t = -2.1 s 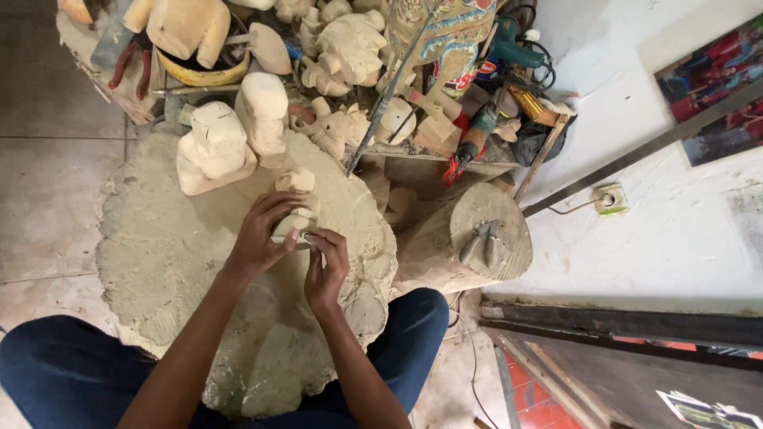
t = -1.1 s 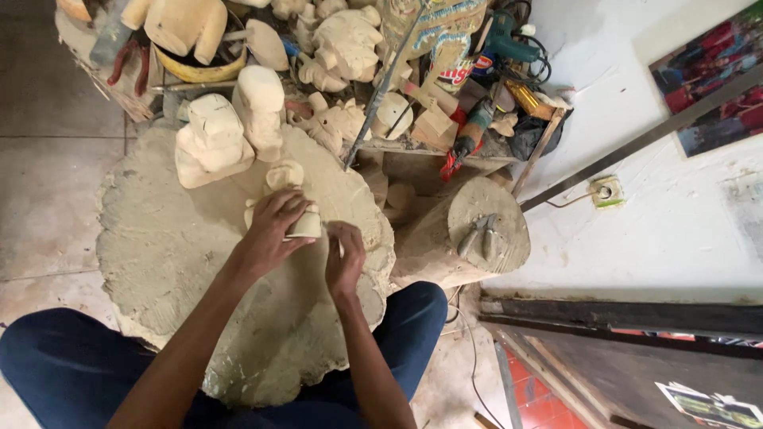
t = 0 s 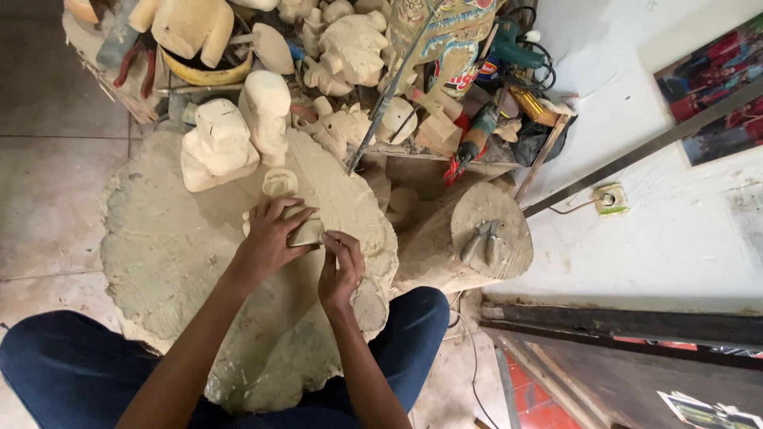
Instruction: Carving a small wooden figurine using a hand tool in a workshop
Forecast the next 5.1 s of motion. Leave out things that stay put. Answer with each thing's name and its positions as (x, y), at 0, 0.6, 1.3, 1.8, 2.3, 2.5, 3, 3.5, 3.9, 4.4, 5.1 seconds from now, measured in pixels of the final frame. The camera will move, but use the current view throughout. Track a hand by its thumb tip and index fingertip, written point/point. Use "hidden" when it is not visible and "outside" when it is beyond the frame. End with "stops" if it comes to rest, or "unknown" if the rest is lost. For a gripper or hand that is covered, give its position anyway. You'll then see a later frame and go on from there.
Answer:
small folded piece of sandpaper: (325, 238) (328, 225) (320, 217) (320, 215) (317, 215) (323, 217) (346, 215) (320, 222) (326, 219) (325, 222) (321, 230)
left hand: (315, 248)/(316, 209) (312, 242)/(306, 202) (311, 237)/(302, 196) (313, 240)/(305, 201) (315, 245)/(313, 204) (318, 245)/(316, 207) (316, 236)/(309, 202) (310, 239)/(309, 206) stops
right hand: (329, 240)/(321, 237) (332, 229)/(327, 224) (325, 219)/(316, 214) (327, 217)/(317, 213) (327, 218)/(317, 215) (333, 219)/(323, 219) (351, 219)/(344, 214) (327, 224)/(319, 217) (331, 220)/(324, 220) (328, 222)/(321, 224) (323, 232)/(315, 231)

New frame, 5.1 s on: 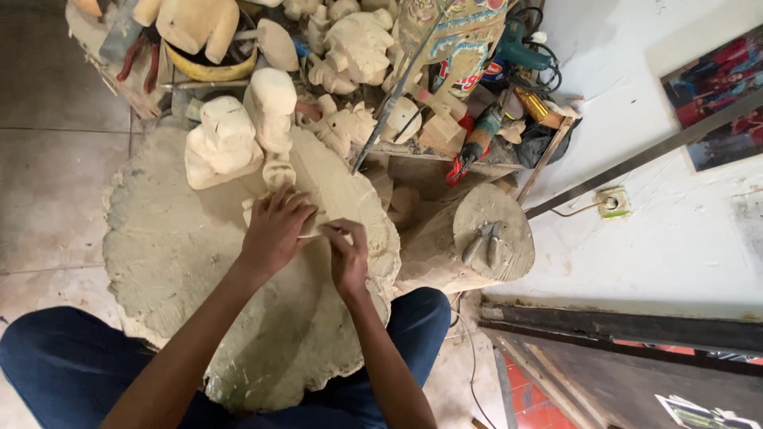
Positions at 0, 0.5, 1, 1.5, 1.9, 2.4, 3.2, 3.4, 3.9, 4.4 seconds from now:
left hand: (309, 238)/(313, 210) (306, 238)/(312, 207) (292, 243)/(297, 193) (297, 240)/(306, 195) (299, 239)/(309, 197) (298, 241)/(310, 196) (292, 240)/(302, 197) stops
right hand: (327, 231)/(319, 230) (332, 229)/(323, 225) (341, 223)/(335, 218) (329, 226)/(321, 227) (326, 223)/(319, 226) (324, 231)/(314, 231) (335, 233)/(328, 234) (327, 233)/(319, 232) (333, 228)/(323, 227) (334, 224)/(325, 223)

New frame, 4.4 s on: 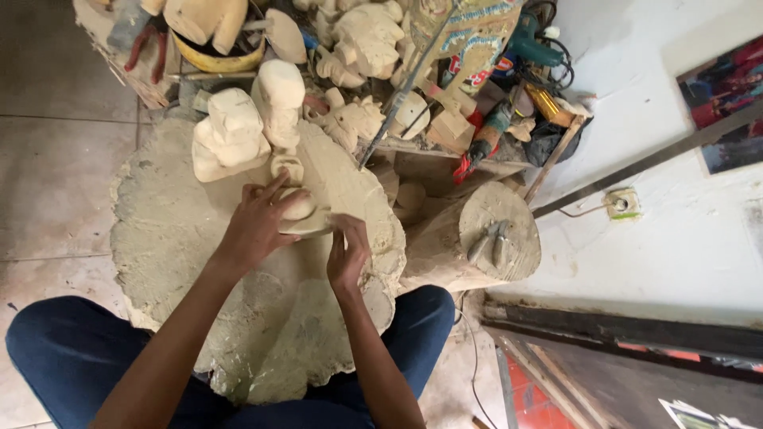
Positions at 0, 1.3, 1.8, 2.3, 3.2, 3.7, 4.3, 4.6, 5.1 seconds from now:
small carved wooden figurine: (293, 200) (294, 198) (297, 198) (299, 198) (312, 193) stops
left hand: (294, 238)/(303, 194) (298, 236)/(302, 191) (306, 234)/(311, 191) (308, 233)/(296, 176) (309, 229)/(313, 183) (306, 227)/(311, 187) (307, 229)/(323, 193) (305, 222)/(317, 190) (307, 227)/(309, 175)
right hand: (338, 219)/(329, 217) (335, 222)/(329, 223) (331, 226)/(324, 224) (333, 222)/(326, 220) (319, 227)/(310, 227) (321, 231)/(317, 230) (327, 231)/(320, 229) (332, 226)/(323, 227) (346, 219)/(341, 216)

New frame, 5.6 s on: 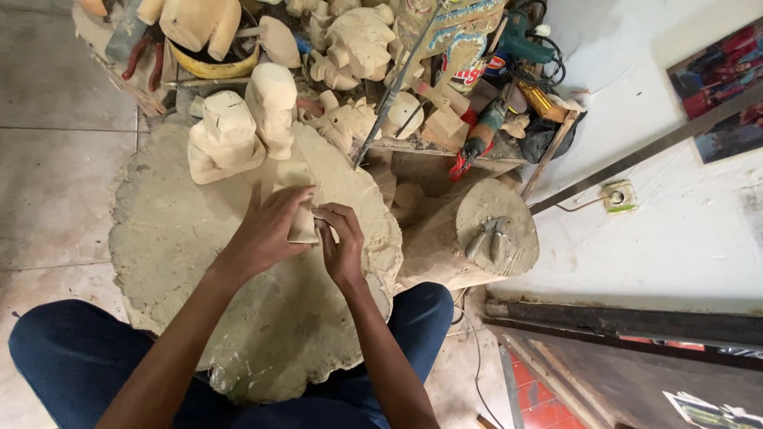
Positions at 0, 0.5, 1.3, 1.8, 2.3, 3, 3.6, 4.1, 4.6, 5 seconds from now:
small carved wooden figurine: (297, 206) (300, 206) (308, 209) (311, 215) (308, 212) (312, 218) (314, 221) (313, 225) (316, 230) (311, 226)
small folded piece of sandpaper: (317, 218) (316, 213) (337, 206) (339, 215) (329, 218) (351, 213) (365, 210) (338, 203) (328, 216) (336, 210)
left hand: (309, 248)/(314, 185) (316, 252)/(319, 195) (323, 251)/(325, 192) (328, 254)/(329, 203) (333, 252)/(330, 197) (325, 267)/(330, 195) (320, 262)/(322, 191) (314, 260)/(317, 189) stops
right hand: (319, 217)/(313, 210) (323, 217)/(312, 213) (344, 209)/(335, 205) (344, 218)/(337, 215) (337, 221)/(330, 222) (355, 212)/(349, 210) (370, 211)/(366, 209) (341, 204)/(336, 200) (336, 219)/(325, 220) (341, 214)/(332, 215)

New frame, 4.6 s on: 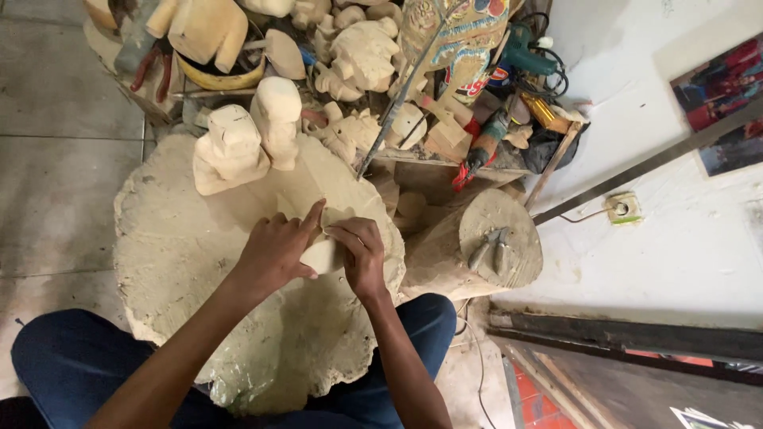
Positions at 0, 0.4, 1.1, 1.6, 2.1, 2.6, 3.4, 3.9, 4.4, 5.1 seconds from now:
small carved wooden figurine: (317, 242) (312, 238) (313, 239) (312, 240) (306, 236) (309, 225) (307, 234) (306, 241) (310, 246) (314, 241)
small folded piece of sandpaper: (329, 228) (338, 222) (327, 220) (332, 234) (322, 237) (345, 218) (336, 226) (337, 228) (351, 233) (339, 228)
left hand: (316, 276)/(318, 205) (314, 273)/(314, 202) (313, 275)/(314, 205) (317, 273)/(314, 203) (313, 268)/(299, 198) (328, 249)/(285, 197) (325, 260)/(299, 191) (314, 284)/(315, 199) (300, 253)/(326, 200) (326, 259)/(321, 198)
right hand: (337, 231)/(327, 232) (343, 226)/(333, 227) (337, 222)/(327, 221) (334, 238)/(323, 237) (329, 241)/(321, 240) (348, 221)/(343, 218) (336, 232)/(331, 227) (342, 234)/(338, 232) (355, 235)/(349, 233) (339, 230)/(330, 228)

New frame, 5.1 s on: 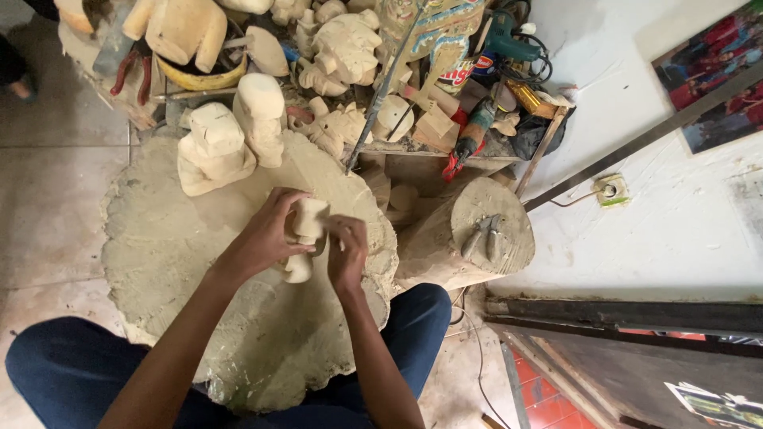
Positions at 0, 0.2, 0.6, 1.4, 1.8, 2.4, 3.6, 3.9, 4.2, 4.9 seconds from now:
small carved wooden figurine: (305, 236) (303, 237) (307, 239) (301, 233) (284, 240) stops
small folded piece of sandpaper: (330, 223) (313, 230) (333, 218) (329, 222) (327, 227) (313, 236) (319, 233) (328, 237) (324, 226) (318, 227)
left hand: (318, 253)/(311, 193) (314, 254)/(313, 194) (318, 253)/(311, 200) (325, 244)/(318, 191) (311, 250)/(317, 201) stops
right hand: (331, 225)/(322, 223) (318, 234)/(310, 231) (338, 221)/(331, 218) (333, 224)/(325, 222) (332, 228)/(323, 226) (322, 238)/(312, 235) (324, 235)/(315, 234) (327, 234)/(321, 235) (329, 229)/(322, 227) (324, 234)/(317, 225)

